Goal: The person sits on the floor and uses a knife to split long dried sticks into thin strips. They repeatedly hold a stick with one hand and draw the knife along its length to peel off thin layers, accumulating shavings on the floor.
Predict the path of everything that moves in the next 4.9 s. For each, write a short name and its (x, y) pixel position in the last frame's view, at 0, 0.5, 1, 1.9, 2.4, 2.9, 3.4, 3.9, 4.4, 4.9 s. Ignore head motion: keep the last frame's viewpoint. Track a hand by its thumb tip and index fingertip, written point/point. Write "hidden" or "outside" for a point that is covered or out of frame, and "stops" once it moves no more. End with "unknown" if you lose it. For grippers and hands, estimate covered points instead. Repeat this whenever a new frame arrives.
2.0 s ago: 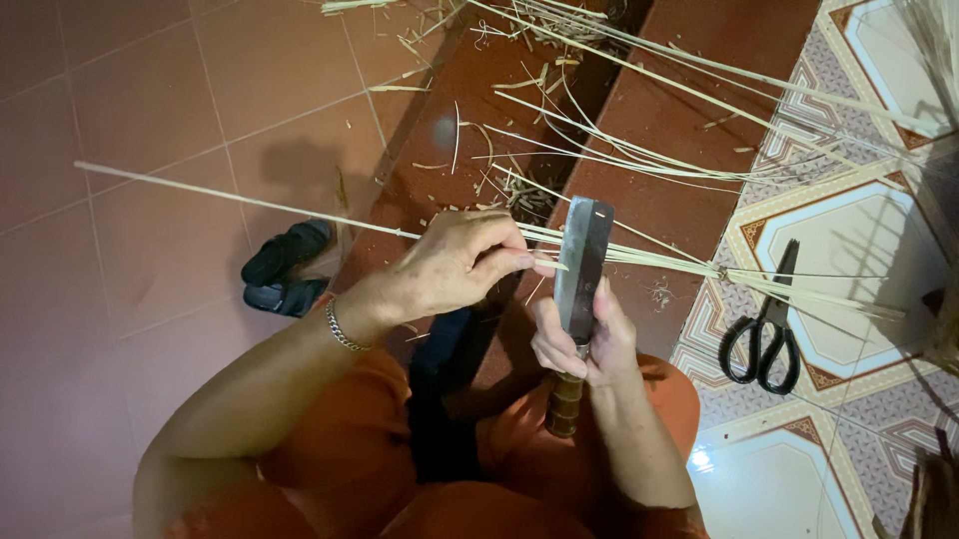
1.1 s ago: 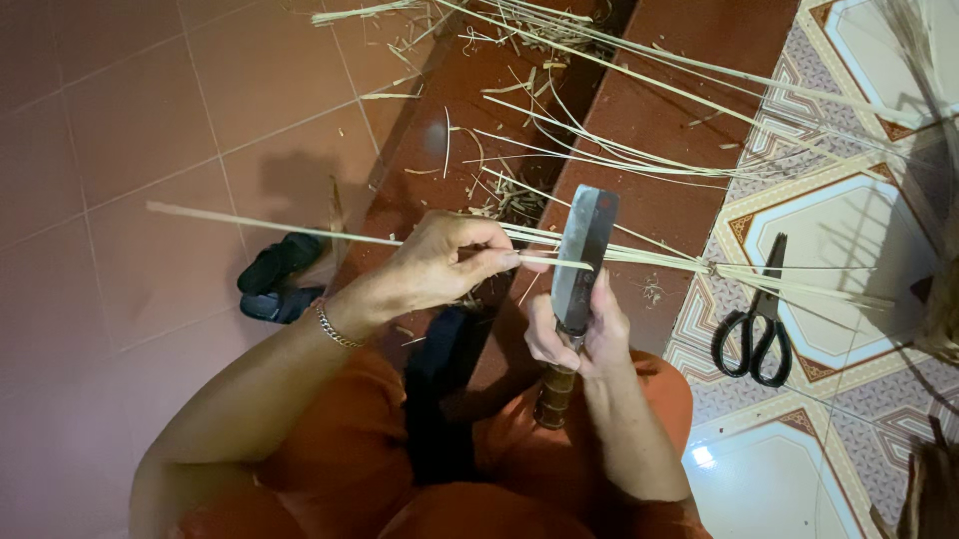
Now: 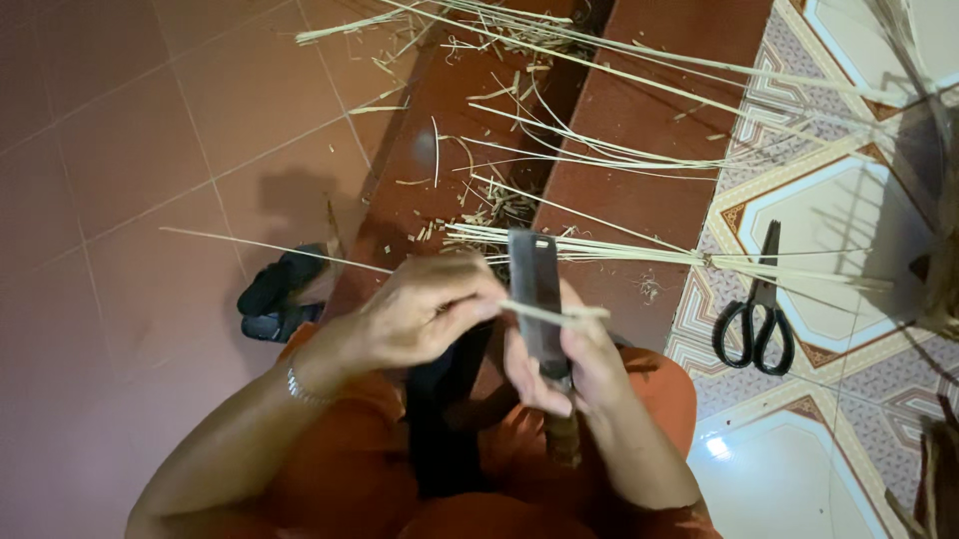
knife with wooden handle: (545, 337) hidden hidden (663, 269) (644, 239) (697, 254) (799, 316) (536, 298) (559, 267) (573, 251)
long bamboo strip: (387, 271) (420, 308) (426, 297) (504, 312) (487, 272) (502, 243) (535, 225) (595, 254) (493, 243) (504, 226)
thin bamboo sliver: hidden hidden hidden (544, 406) (519, 403) (514, 387) (507, 375) (529, 392) (528, 393) (520, 384)
left hand: (494, 310)/(497, 306) (510, 415)/(518, 404) (511, 405)/(514, 389) (483, 309)/(475, 308) (465, 286)/(462, 285) (445, 254)/(450, 254) (435, 242)/(435, 231) (471, 259)/(463, 256) (466, 257)/(468, 248) (451, 252)/(456, 247)
right hand: (583, 326)/(520, 295) (667, 430)/(583, 413) (718, 426)/(620, 401) (715, 236)/(647, 229) (684, 198)/(642, 196) (731, 216)/(676, 206) (825, 322)/(721, 247) (556, 275)/(507, 262) (582, 222)/(529, 228) (595, 207)/(550, 204)

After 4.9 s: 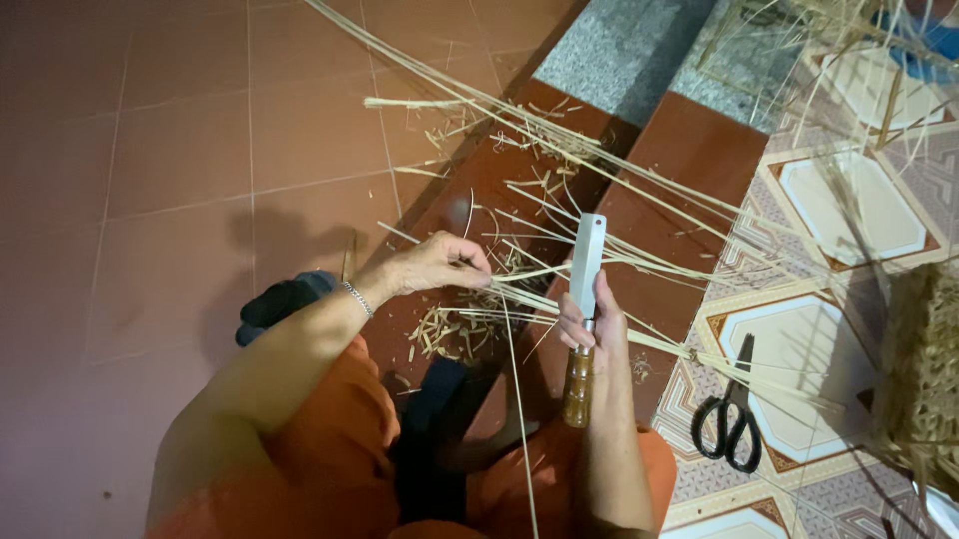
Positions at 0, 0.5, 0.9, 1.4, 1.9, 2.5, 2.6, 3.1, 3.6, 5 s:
knife with wooden handle: (583, 307) (603, 316) (548, 331) (560, 322) (575, 315) (580, 314) (581, 316) (589, 317) (560, 316) (497, 272)
long bamboo strip: (532, 273) (541, 273) (575, 283) (538, 278) (540, 272) (544, 275) (546, 275) (552, 276) (582, 250) (468, 268)
thin bamboo sliver: (520, 412) (517, 401) (524, 406) (528, 402) (535, 403) (521, 403) (525, 401) (517, 406) hidden (270, 264)
left hand: (486, 283)/(488, 281) (482, 279)/(485, 278) (498, 284)/(498, 281) (502, 284)/(509, 278) (494, 279)/(498, 277) (496, 282)/(506, 277) (495, 283)/(500, 281) (492, 275)/(491, 276) (508, 276)/(506, 279) (463, 256)/(448, 229)
right hand: (607, 274)/(572, 264) (631, 283)/(597, 270) (562, 295)/(534, 284) (580, 284)/(543, 283) (593, 278)/(558, 268) (598, 277)/(567, 266) (599, 276)/(569, 268) (610, 271)/(580, 270) (579, 278)/(542, 282) (495, 291)/(504, 263)

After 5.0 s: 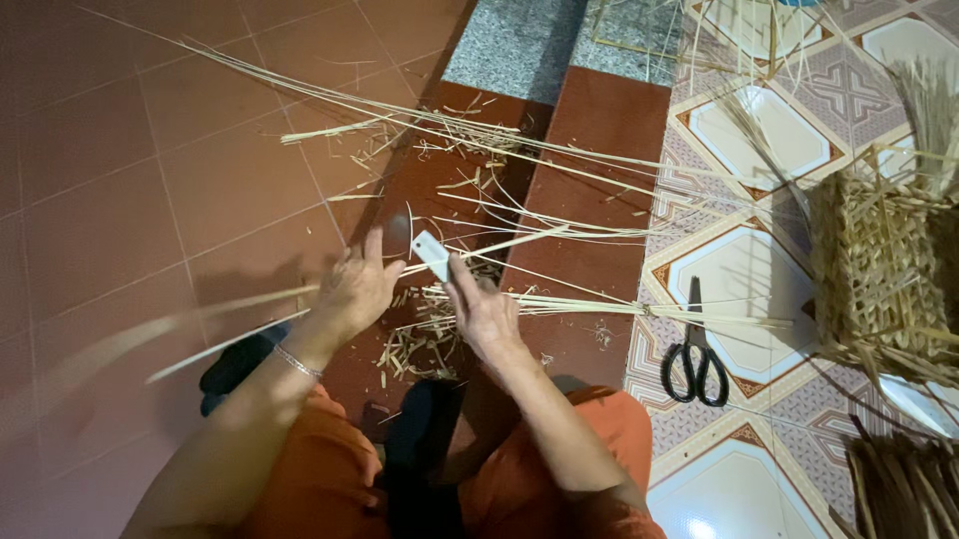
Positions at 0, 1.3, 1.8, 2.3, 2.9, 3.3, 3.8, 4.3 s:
knife with wooden handle: (442, 266) (546, 224) (693, 272) (780, 300) (527, 289) (585, 270) (476, 303) (516, 289)
long bamboo strip: (412, 269) (460, 274) (472, 281) (563, 316) (497, 254) (512, 252) (528, 240) (539, 236)
thin bamboo sliver: (195, 314) (316, 327) (388, 344) (445, 358) stops
left hand: (402, 259)/(382, 236) (450, 277)/(447, 281) (454, 291)/(457, 288) (558, 320)/(556, 323) (488, 260)/(489, 257) (422, 279)/(424, 281) (444, 277)/(447, 281) (430, 276)/(437, 280)
right hand: (445, 285)/(447, 256) (543, 246)/(548, 224) (731, 269)/(718, 252) (794, 294)/(773, 313) (526, 269)/(520, 243) (585, 246)/(588, 237) (472, 291)/(460, 264) (517, 275)/(502, 241)

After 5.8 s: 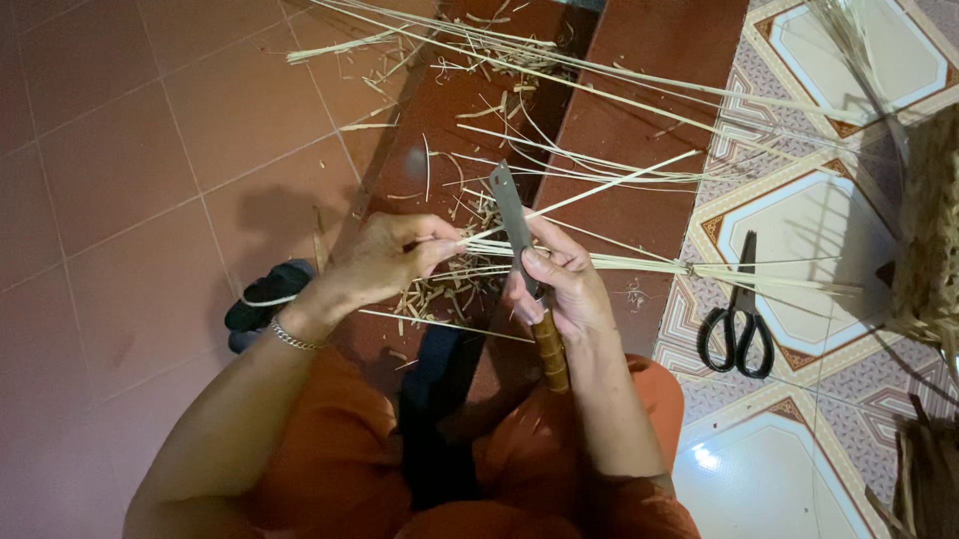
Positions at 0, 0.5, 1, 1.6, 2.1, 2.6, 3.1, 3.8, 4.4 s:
knife with wooden handle: (527, 269) (578, 256) (652, 244) (598, 247) (587, 252) (509, 264) (542, 262) (622, 252) (670, 264)
long bamboo strip: (472, 238) (436, 242) (407, 224) (462, 176) (345, 130) (548, 206) (513, 222) (464, 214) (421, 211)
left hand: (453, 247)/(457, 250) (419, 250)/(426, 254) (398, 224)/(402, 224) (452, 231)/(449, 221) (373, 143)/(395, 147) (464, 237)/(460, 240) (454, 241)/(457, 242) (366, 228)/(363, 220) (306, 219)/(304, 210)
right hand: (531, 256)/(514, 208) (589, 237)/(579, 188) (670, 223)/(667, 174) (618, 217)/(608, 174) (598, 206)/(590, 173) (508, 251)/(498, 212) (544, 241)/(531, 214) (638, 231)/(633, 205) (690, 233)/(695, 213)

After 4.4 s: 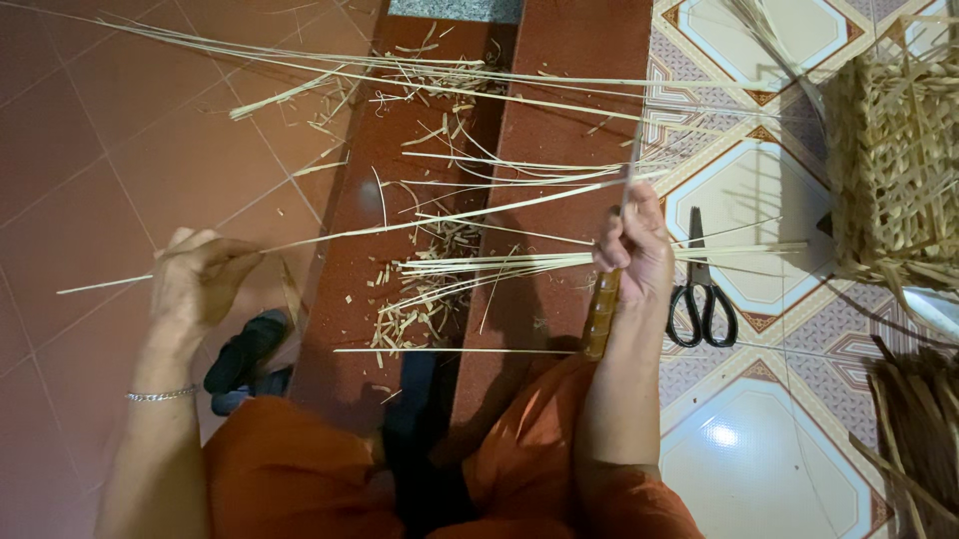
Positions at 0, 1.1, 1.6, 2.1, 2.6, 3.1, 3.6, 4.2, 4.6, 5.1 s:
knife with wooden handle: (617, 240) (553, 249) (505, 274) (476, 297) (478, 296) (476, 301) (476, 313) stops
long bamboo strip: (367, 231) (218, 193) (231, 180) (264, 314) (263, 297) (240, 256) (239, 257) (208, 261) stops
left hand: (259, 258)/(254, 250) (226, 185)/(243, 187) (343, 208)/(359, 229) (424, 242)/(421, 234) (422, 241)/(422, 238) (417, 255)/(416, 244) (426, 262)/(422, 256) stops
right hand: (630, 206)/(631, 186) (561, 217)/(535, 174) (517, 244)/(483, 207) (495, 263)/(445, 246) (500, 266)/(440, 232) (496, 281)/(437, 239) (501, 291)/(438, 248) (502, 295)/(445, 246) (504, 304)/(444, 254) (505, 304)/(445, 249)

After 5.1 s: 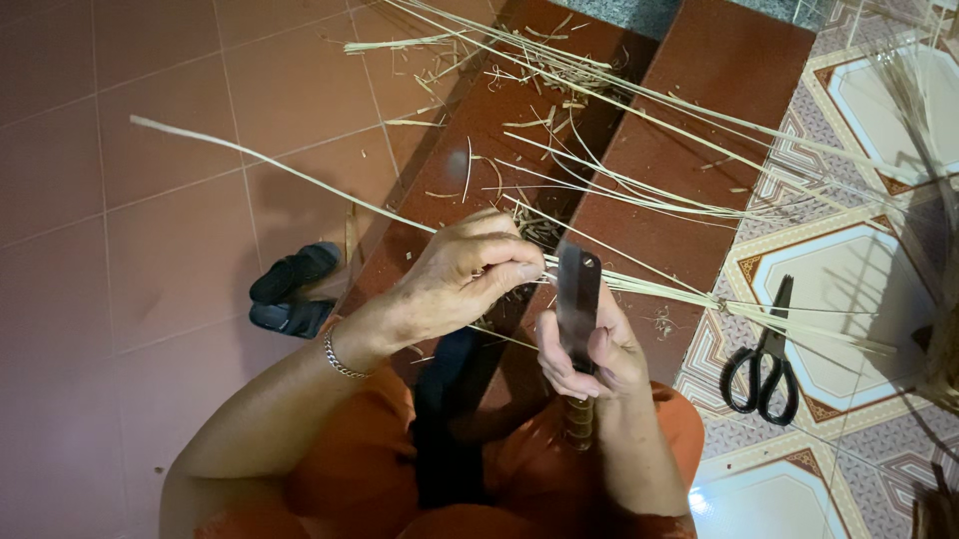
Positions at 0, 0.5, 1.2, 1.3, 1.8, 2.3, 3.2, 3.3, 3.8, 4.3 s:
knife with wooden handle: (578, 337) (579, 336) (679, 307) (692, 308) (774, 313) (806, 319) (574, 322) (583, 321) (584, 337) (583, 343)
long bamboo strip: (345, 196) (366, 224) (345, 224) (392, 220) (455, 204) (479, 199) (394, 252) (377, 249) (364, 243) (386, 249)
left hand: (536, 272)/(538, 264) (538, 262)/(536, 250) (473, 205)/(468, 203) (469, 213)/(462, 211) (448, 204)/(436, 204) (430, 197)/(428, 196) (533, 251)/(534, 241) (537, 255)/(537, 247) (546, 287)/(548, 265) (542, 286)/(541, 274)
right hand: (611, 333)/(562, 261) (613, 328)/(560, 258) (734, 299)/(696, 240) (748, 301)/(717, 240) (847, 307)/(818, 260) (884, 320)/(868, 286) (611, 305)/(558, 247) (619, 307)/(566, 245) (617, 335)/(560, 268) (617, 340)/(555, 278)

